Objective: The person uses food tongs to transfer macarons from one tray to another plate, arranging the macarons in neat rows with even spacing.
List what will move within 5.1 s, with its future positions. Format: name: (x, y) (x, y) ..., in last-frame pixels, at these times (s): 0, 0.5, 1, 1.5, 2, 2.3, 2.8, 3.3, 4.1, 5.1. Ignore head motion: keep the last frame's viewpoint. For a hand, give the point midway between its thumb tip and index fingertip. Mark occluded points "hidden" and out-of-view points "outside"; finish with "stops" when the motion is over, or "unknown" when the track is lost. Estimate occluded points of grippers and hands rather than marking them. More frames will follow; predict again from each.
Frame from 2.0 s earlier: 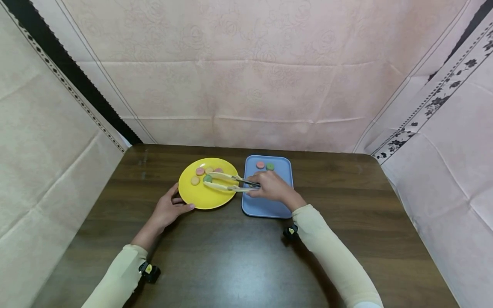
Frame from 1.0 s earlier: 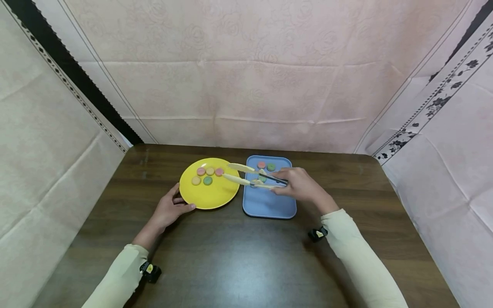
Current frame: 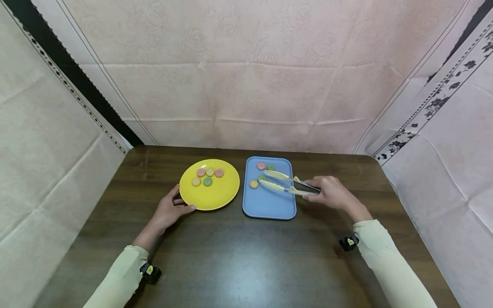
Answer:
cream-tipped food tongs: (291, 185) (291, 186) (291, 186) (288, 183) (277, 179) (262, 179) (248, 181) (244, 183) (267, 178) (282, 191)
green macaron: (262, 178) (262, 178) (262, 178) (260, 174) (248, 170) (233, 172) (221, 176) (219, 178) stops
right hand: (301, 191) (300, 192) (299, 192) (297, 191) (287, 185) (273, 184) (259, 186) (255, 188) (277, 184) (290, 197)

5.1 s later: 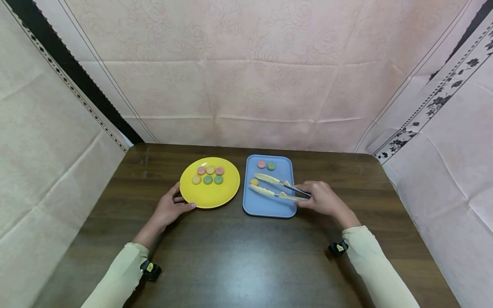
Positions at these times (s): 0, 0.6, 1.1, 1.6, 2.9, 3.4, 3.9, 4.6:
cream-tipped food tongs: (282, 189) (282, 190) (282, 189) (277, 183) (224, 187) (223, 189) (235, 183) (285, 168)
yellow macaron: (254, 182) (254, 182) (254, 180) (248, 173) (198, 184) (197, 187) stops
right hand: (291, 195) (292, 196) (291, 195) (287, 190) (235, 193) (234, 194) (248, 188) (295, 174)

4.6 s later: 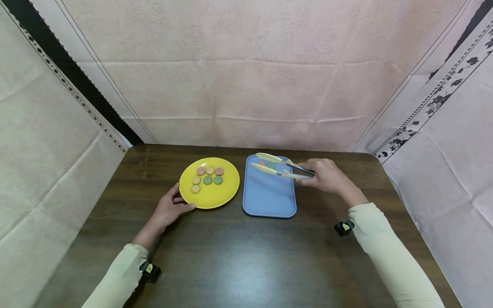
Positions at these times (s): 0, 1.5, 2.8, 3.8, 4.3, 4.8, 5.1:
cream-tipped food tongs: (284, 168) (296, 172) (244, 182) (233, 191) (259, 172) (279, 167) (283, 166)
green macaron: (271, 166) (272, 164) (216, 176) (207, 189) stops
right hand: (295, 174) (306, 179) (257, 188) (247, 196) (270, 178) (289, 172) (293, 173)

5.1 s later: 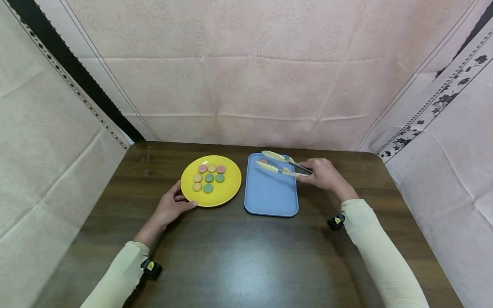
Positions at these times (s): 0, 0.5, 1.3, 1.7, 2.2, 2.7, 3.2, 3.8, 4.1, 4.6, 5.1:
cream-tipped food tongs: (285, 165) (287, 169) (287, 170) (280, 173) (259, 182) (247, 189) (247, 189) (271, 187) (298, 184) (338, 182) (336, 186)
pink macaron: (263, 162) (263, 162) (263, 162) (254, 163) (232, 173) (220, 184) stops
right hand: (295, 172) (297, 176) (296, 178) (290, 181) (271, 187) (259, 195) (259, 195) (281, 196) (305, 194) (341, 197) (340, 196)

